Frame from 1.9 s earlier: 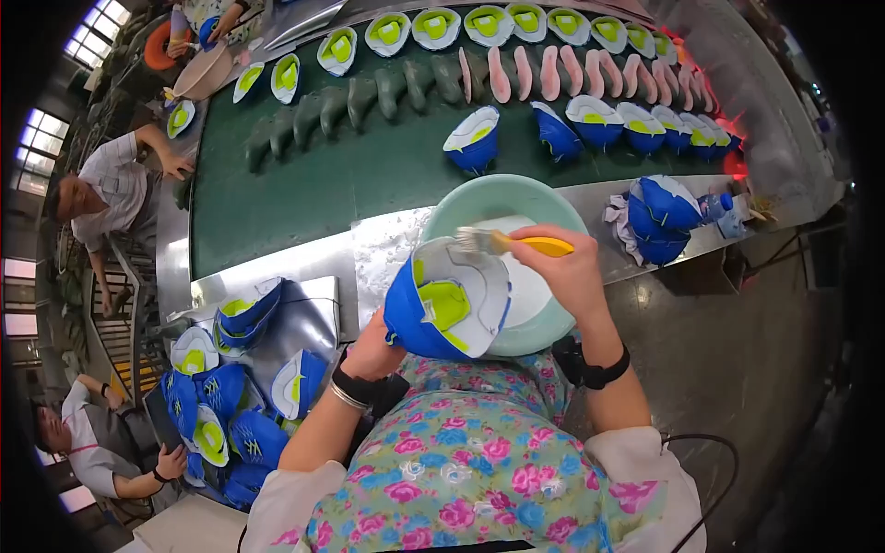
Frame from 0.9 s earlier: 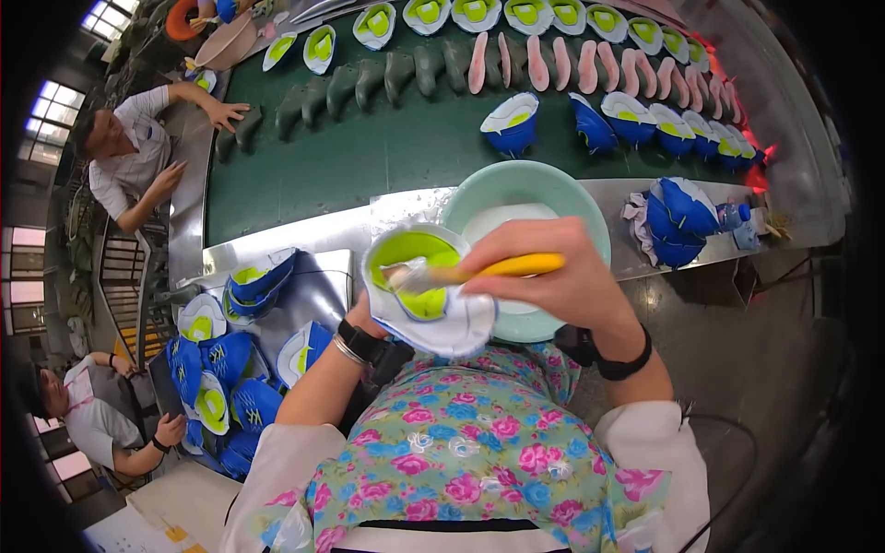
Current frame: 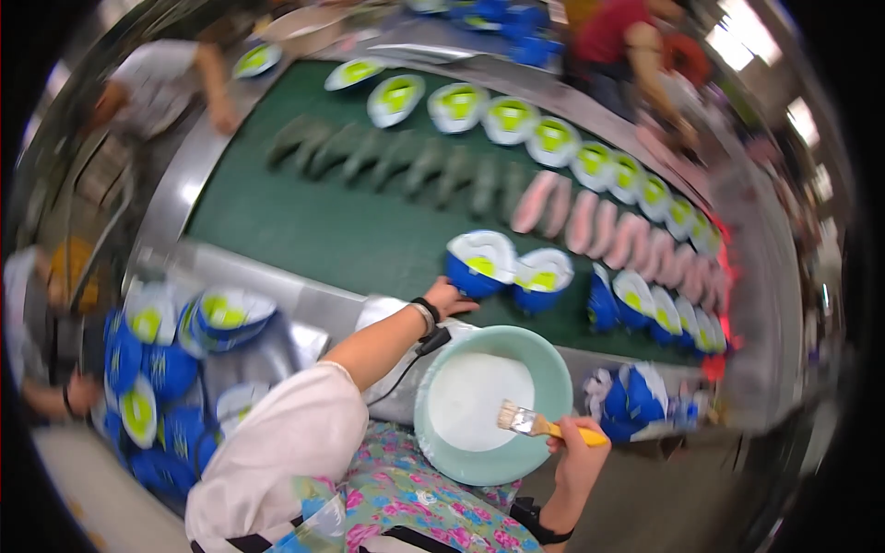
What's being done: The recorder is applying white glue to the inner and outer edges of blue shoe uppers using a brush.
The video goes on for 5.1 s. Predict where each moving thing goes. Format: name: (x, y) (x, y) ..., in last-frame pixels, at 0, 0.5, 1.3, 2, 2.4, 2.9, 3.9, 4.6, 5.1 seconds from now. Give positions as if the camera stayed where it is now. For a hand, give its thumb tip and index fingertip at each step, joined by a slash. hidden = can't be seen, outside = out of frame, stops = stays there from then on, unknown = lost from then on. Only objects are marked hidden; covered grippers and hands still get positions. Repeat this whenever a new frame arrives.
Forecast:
yellow-handled brush: (550, 427) (549, 436) (532, 456) (471, 451) (494, 466) (511, 479) (525, 421) (518, 430) (513, 452)
blue shoe upper: (480, 264) (527, 262) stops
blue shoe upper: (232, 314) (252, 317) (258, 302) (437, 321) (482, 402) (506, 400) (388, 525) (428, 417) (431, 387)
left hand: (468, 287)/(467, 280) (240, 313)/(220, 296) (247, 315)/(234, 305) (394, 331)/(376, 298) (315, 330)/(322, 285) outside (362, 530)/(389, 510) (401, 428)/(416, 411) (406, 407)/(419, 380)
right hand: (561, 420)/(558, 426) (558, 402)/(538, 418) (534, 424)/(521, 431) (444, 436)/(448, 413) (460, 455)/(476, 432) (472, 472)/(496, 453) (526, 416)/(526, 417) (528, 435)/(532, 424) (520, 441)/(516, 450)

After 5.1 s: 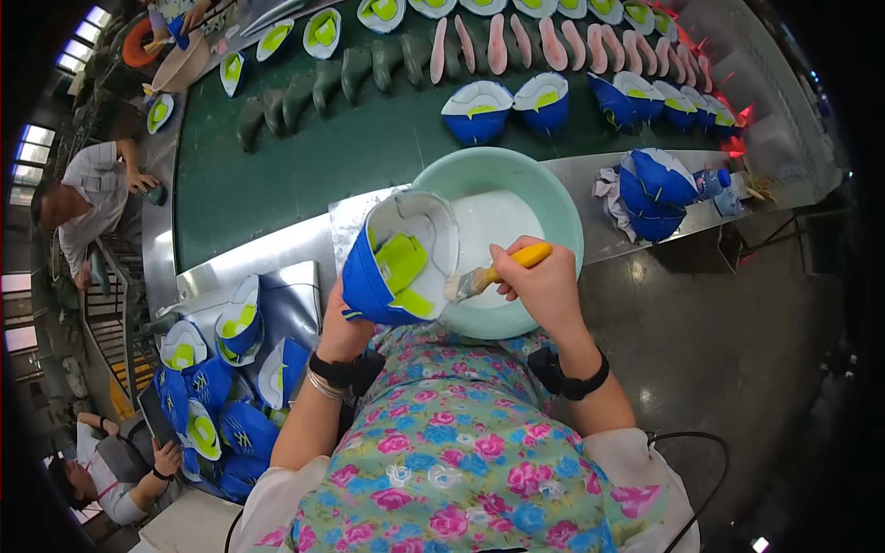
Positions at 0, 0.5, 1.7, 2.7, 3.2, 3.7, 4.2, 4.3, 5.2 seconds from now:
yellow-handled brush: (498, 271) (518, 224) (547, 215) (433, 292) (477, 287) (522, 242) (493, 229) (515, 254) (408, 246)
blue shoe upper: (401, 257) (397, 265) (463, 117) stops
blue shoe upper: (239, 319) (239, 319) (239, 319) (372, 238) (394, 326) (402, 324) (428, 287) (415, 275) (425, 307)
left hand: (371, 281)/(374, 251) (361, 273)/(377, 264) (422, 165)/(425, 177) (303, 268)/(317, 236) (370, 361)/(342, 311) (368, 356)/(364, 319) (390, 307)/(400, 277) (386, 297)/(387, 262) (401, 287)/(421, 285)
right hand: (496, 254)/(504, 269) (516, 217)/(519, 219) (572, 180)/(570, 204) (390, 319)/(371, 287) (462, 264)/(462, 260) (521, 243)/(527, 241) (496, 240)/(496, 226) (506, 244)/(512, 249) (412, 260)/(409, 246)

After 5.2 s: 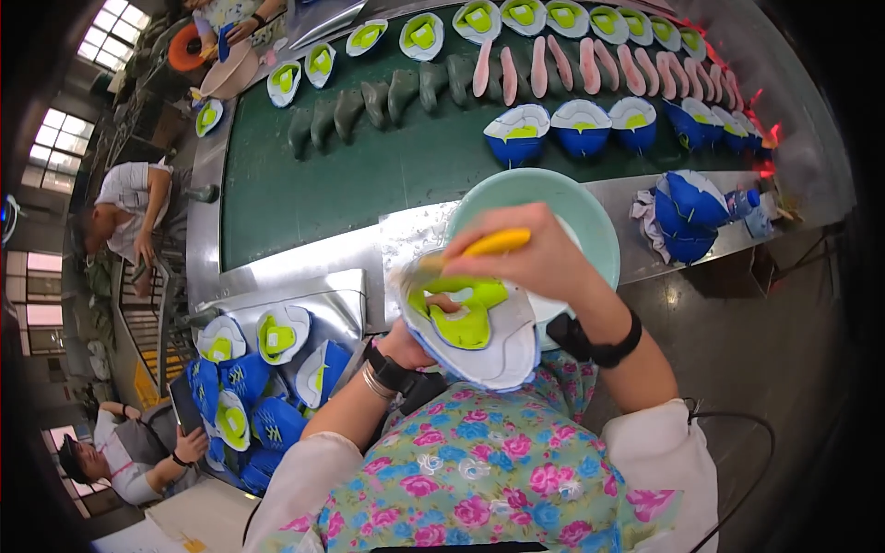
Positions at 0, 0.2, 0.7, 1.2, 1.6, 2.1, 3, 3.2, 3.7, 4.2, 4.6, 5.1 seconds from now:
yellow-handled brush: (463, 254) (541, 238) (573, 239) (575, 214) (434, 274) (494, 321) (513, 251) (508, 245) (521, 300) (453, 281) (577, 260) (555, 237)
blue shoe upper: (467, 318) (477, 310) (452, 150) (489, 141) stops
blue shoe upper: (282, 335) (282, 335) (282, 335) (282, 347) (392, 207) (409, 289) (451, 304) (459, 302) (436, 263) (456, 305) (415, 236) (467, 149)
left hand: (448, 296)/(467, 295) (446, 297)/(460, 296) (445, 170)/(435, 157) (278, 350)/(266, 346) (385, 243)/(363, 229) (421, 335)/(382, 279) (420, 310)/(428, 288) (427, 309)/(433, 283) (404, 283)/(403, 255) (424, 286)/(442, 285) (387, 249)/(396, 236) (431, 220)/(436, 215)
right hand: (467, 267)/(464, 254) (535, 234)/(541, 239) (579, 222)/(582, 232) (566, 166)/(563, 195) (421, 281)/(408, 242) (472, 325)/(455, 306) (529, 255)/(528, 238) (518, 255)/(517, 237) (519, 282)/(526, 291) (469, 267)/(469, 258) (582, 244)/(586, 253) (554, 219)/(560, 226)

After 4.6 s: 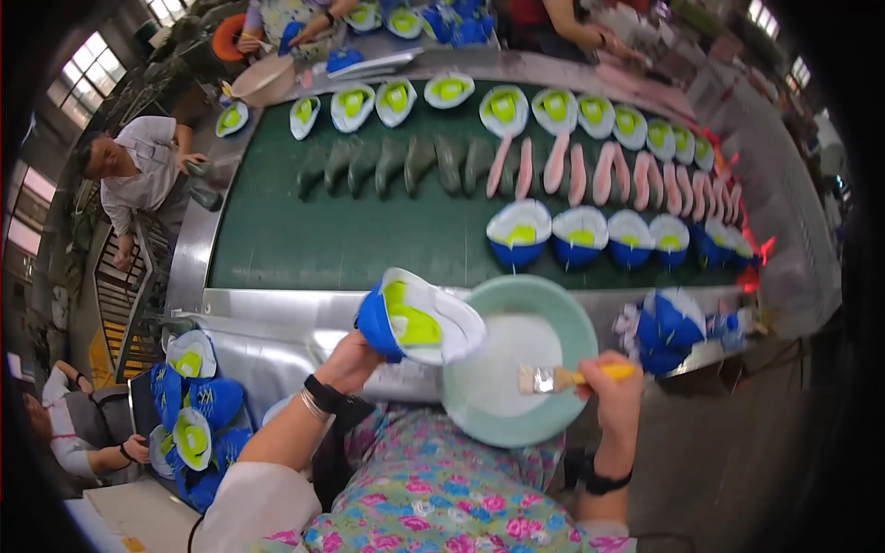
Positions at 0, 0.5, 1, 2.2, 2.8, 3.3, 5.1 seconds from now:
yellow-handled brush: (574, 376) (560, 354) (567, 357) (525, 378) (548, 358) (540, 370) (567, 356)
blue shoe upper: (419, 318) (543, 231) stops
blue shoe upper: (300, 427) (304, 426) (307, 425) (420, 459) (423, 385) (445, 380) (488, 224)
left hand: (390, 327)/(398, 313) (430, 296)/(435, 291) (297, 431)/(279, 417) (403, 463)/(405, 422) (398, 400)/(402, 381) (425, 391)/(432, 364) (461, 279)/(447, 253)
right hand: (582, 363)/(583, 370) (563, 338)/(566, 344) (589, 309)/(575, 341) (516, 358)/(516, 359) (544, 359)/(550, 354) (540, 369)/(542, 369) (579, 341)/(580, 352)

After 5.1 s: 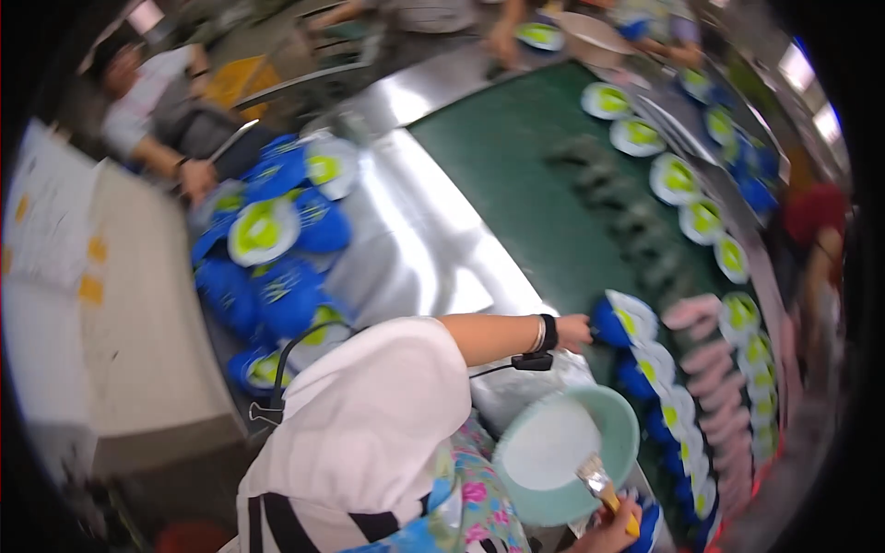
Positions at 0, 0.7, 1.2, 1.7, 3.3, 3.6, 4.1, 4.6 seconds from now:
yellow-handled brush: (608, 495) (617, 481) (544, 546) (550, 483) (554, 489) (600, 481) (566, 480) (591, 478)
blue shoe upper: (274, 169) (241, 195) (526, 514) (490, 455) (539, 414) (518, 412) (524, 441) (612, 323)
left hand: (581, 346)/(591, 317) (225, 244)/(220, 228) (484, 386)/(545, 351) (460, 438)/(496, 398) (494, 388)/(518, 357) (503, 375)/(512, 380) (510, 397)/(521, 396) (586, 340)/(596, 327)
right hand: (628, 498)/(612, 499) (625, 455)/(596, 461) outside/(498, 527) (547, 478)/(549, 464) (564, 485)/(556, 490) (604, 478)/(601, 479) (579, 478)/(576, 480) (614, 489)/(604, 491)

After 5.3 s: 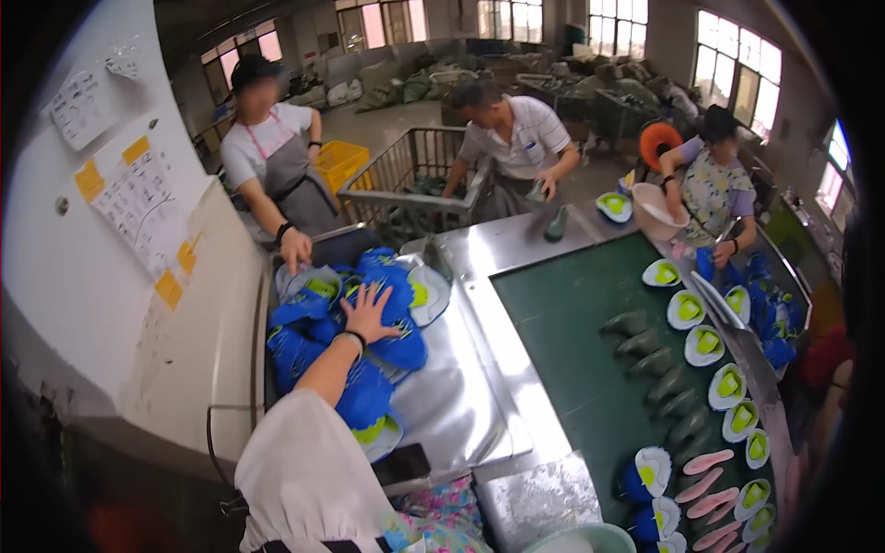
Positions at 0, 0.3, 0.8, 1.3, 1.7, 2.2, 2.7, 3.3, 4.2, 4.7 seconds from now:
blue shoe upper: (362, 394) (362, 394) (362, 394) (353, 390) (370, 403) (406, 388) (422, 417) (499, 413) stops
blue shoe upper: hidden hidden hidden hidden hidden (350, 371) (350, 371) (453, 356) (474, 523) (439, 511)
left hand: (398, 331)/(391, 288) (397, 331)/(396, 302) (396, 362)/(391, 341) (367, 387)/(329, 371) (382, 407)/(340, 410) (430, 399)/(438, 422) (399, 445)/(400, 387) (444, 362)/(476, 384) (499, 530)/(532, 501) (451, 525)/(477, 521)
right hand: outside (638, 547)/outside outside (629, 538)/(602, 550) (616, 545)/outside outside outside outside outside outside

